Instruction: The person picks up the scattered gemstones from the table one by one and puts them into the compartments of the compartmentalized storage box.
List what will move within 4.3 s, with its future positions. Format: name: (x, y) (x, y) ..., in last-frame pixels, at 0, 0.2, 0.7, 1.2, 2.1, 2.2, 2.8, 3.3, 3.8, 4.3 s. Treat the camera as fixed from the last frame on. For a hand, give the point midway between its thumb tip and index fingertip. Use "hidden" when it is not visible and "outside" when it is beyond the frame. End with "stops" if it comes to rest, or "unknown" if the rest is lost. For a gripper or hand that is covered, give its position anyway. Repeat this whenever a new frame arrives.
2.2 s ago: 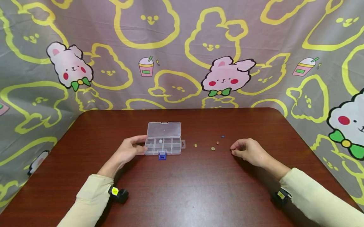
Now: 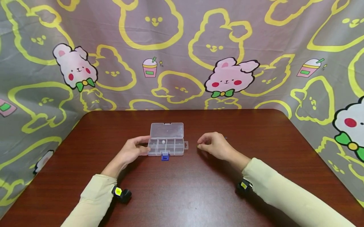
right hand: (198, 146) (196, 145) (186, 143) (181, 142) (176, 141) (175, 141) (175, 141) (182, 140) (195, 143) (198, 146)

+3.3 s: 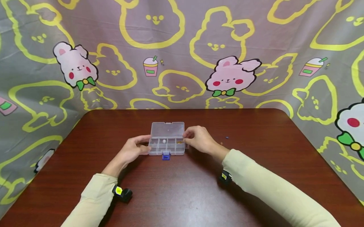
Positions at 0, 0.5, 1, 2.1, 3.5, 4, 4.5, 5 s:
right hand: (183, 139) (196, 142) (199, 145) (198, 147) (200, 145) (198, 144) (195, 143) (185, 143)

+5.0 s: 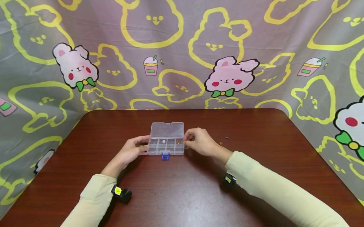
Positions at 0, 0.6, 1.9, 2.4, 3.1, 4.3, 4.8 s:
right hand: (184, 143) (173, 144) (153, 147) (149, 149) (158, 146) (209, 149) (218, 149)

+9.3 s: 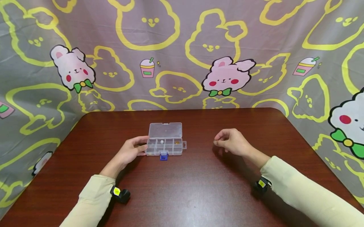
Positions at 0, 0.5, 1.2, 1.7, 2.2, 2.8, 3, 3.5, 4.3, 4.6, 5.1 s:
right hand: (215, 143) (214, 143) (207, 143) (200, 143) (195, 144) (188, 146) (186, 147) (182, 148) (174, 149) (172, 149) (168, 150)

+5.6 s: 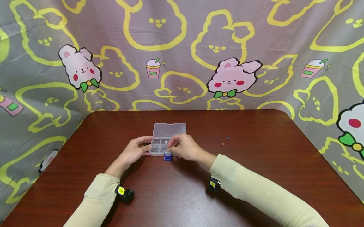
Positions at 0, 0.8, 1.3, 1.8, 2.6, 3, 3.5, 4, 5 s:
right hand: (168, 150) (164, 148) (169, 148) (180, 148) (198, 149) (208, 149) (221, 144) stops

